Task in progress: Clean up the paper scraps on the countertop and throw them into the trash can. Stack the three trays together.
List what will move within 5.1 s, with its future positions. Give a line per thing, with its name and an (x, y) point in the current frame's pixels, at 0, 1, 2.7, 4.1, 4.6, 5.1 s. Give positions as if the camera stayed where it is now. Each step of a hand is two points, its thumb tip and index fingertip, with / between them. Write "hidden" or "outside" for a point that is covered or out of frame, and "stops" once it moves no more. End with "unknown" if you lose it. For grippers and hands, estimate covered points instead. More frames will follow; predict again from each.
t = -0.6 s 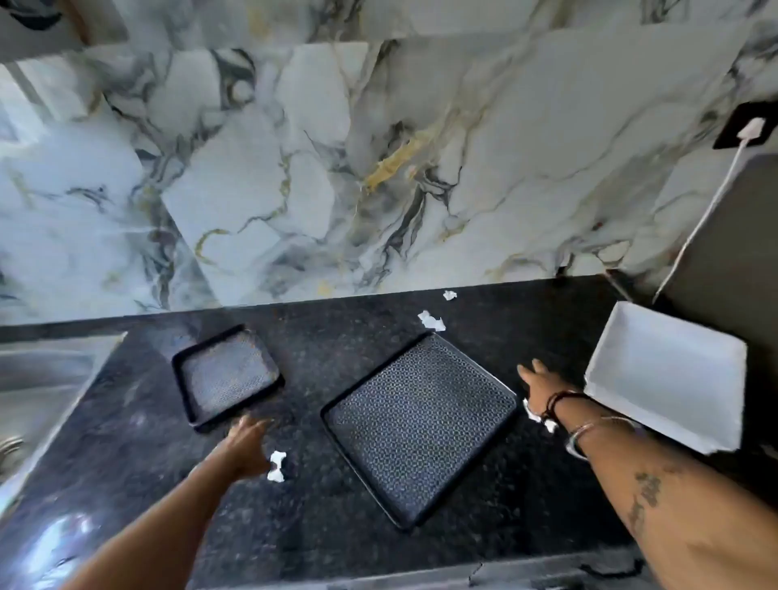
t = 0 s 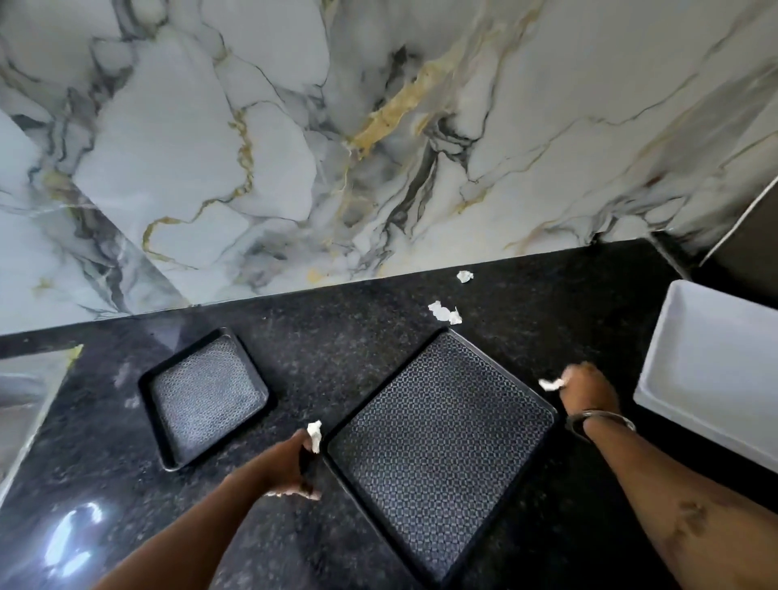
crumpled white paper scrap: (314, 434) (341, 411) hidden hidden hidden hidden
large black patterned tray: (440, 450) (440, 450) (440, 450) (456, 490) (470, 587) (470, 587)
small black patterned tray: (203, 398) (203, 398) (203, 398) (203, 398) (238, 373) (279, 344)
deep white plastic tray: (717, 369) (717, 369) (717, 369) (717, 369) (617, 370) (521, 372)
left hand: (313, 499)/(308, 454) (336, 417)/(333, 414) outside (358, 512)/(360, 497) unknown
right hand: (571, 387)/(569, 388) (481, 285)/(475, 287) outside (579, 514)/(582, 524) unknown

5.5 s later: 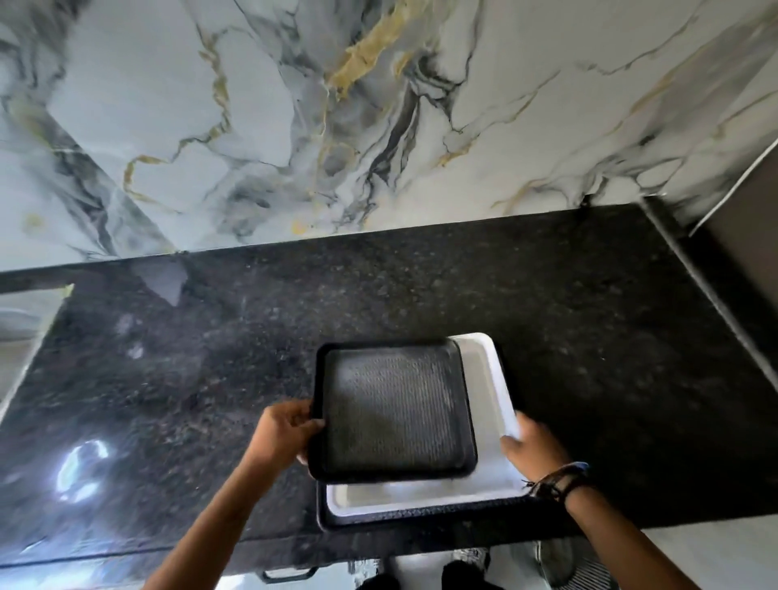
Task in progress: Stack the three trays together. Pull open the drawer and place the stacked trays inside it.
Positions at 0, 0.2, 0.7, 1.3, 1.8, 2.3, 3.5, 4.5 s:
large black patterned tray: (419, 513) (419, 513) (419, 513) (419, 513) (419, 513) (419, 513) outside outside
small black patterned tray: (391, 410) (410, 422) (426, 425) (426, 425) (426, 425) (426, 425) outside outside
deep white plastic tray: (450, 450) (431, 429) (425, 427) (421, 436) (421, 436) (421, 436) outside outside
left hand: (313, 429)/(319, 429) (345, 439)/(337, 447) (365, 442)/(345, 436) (296, 539)/(261, 473) (294, 542)/(260, 474) (280, 508)/(267, 482) outside outside
right hand: (506, 443)/(496, 427) (510, 448)/(517, 453) (525, 460)/(529, 454) outside/(308, 574) outside outside outside outside

